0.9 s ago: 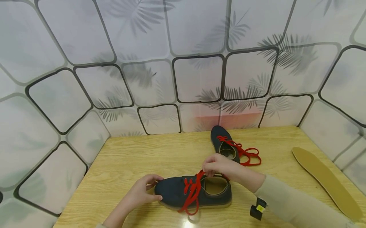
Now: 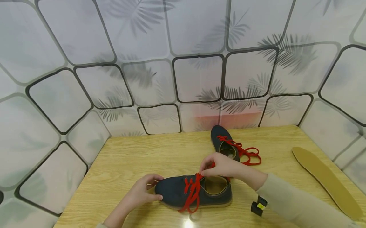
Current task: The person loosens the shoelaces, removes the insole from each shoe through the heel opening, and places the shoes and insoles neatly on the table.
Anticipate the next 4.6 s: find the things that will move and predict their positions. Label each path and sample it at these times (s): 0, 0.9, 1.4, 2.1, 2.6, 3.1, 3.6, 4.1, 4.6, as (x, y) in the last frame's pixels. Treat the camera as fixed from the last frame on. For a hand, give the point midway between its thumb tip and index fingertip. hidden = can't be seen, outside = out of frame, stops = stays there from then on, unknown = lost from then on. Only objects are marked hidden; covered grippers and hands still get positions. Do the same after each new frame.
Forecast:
right hand: (201, 174) (203, 176) (204, 164) (204, 171) (200, 178) (201, 174) (205, 164) (200, 169) (199, 178)

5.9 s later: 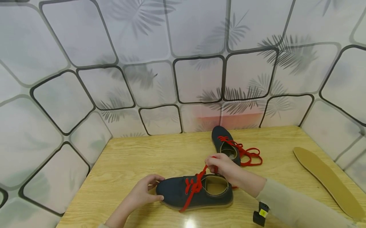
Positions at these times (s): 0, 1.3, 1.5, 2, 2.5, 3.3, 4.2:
right hand: (209, 165) (200, 176) (201, 177) (205, 172) (210, 165) (202, 175) (204, 170)

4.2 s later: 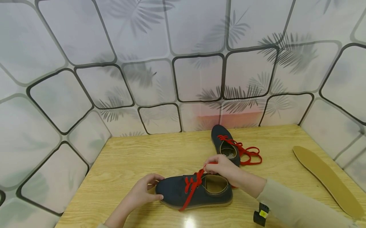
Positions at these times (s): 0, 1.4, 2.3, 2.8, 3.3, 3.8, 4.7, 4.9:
right hand: (204, 170) (207, 164) (200, 177) (201, 174) (203, 168) (200, 166) (199, 165) (197, 171)

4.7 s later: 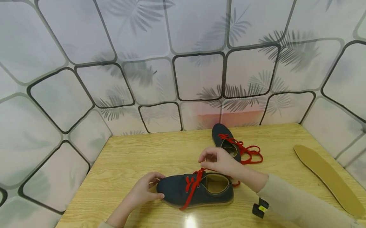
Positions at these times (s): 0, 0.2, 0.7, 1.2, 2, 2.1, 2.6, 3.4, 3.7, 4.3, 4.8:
right hand: (200, 164) (197, 170) (196, 175) (199, 177) (200, 177) (200, 177) (198, 179) (200, 177) (201, 173) (199, 177) (201, 167)

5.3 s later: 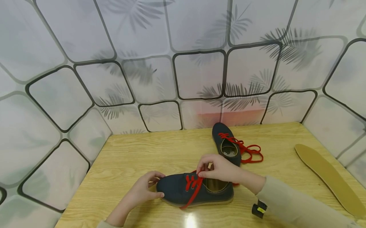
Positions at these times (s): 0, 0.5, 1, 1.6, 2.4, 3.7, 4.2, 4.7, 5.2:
red shoelace: (198, 181) (199, 178) (199, 181) (199, 179) (200, 178) (201, 176) (200, 177) (200, 177) (201, 174)
right hand: (198, 174) (200, 168) (199, 174) (200, 169) (201, 170) (204, 161) (201, 168) (200, 168) (204, 157)

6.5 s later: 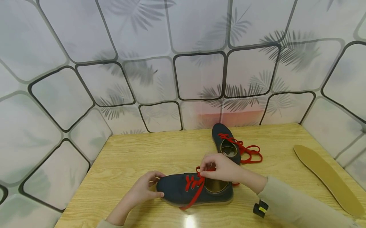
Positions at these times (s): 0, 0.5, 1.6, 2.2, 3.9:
red shoelace: (200, 180) (202, 174) (201, 175) (200, 179) (205, 173)
right hand: (200, 173) (204, 159) (202, 161) (200, 174) (211, 152)

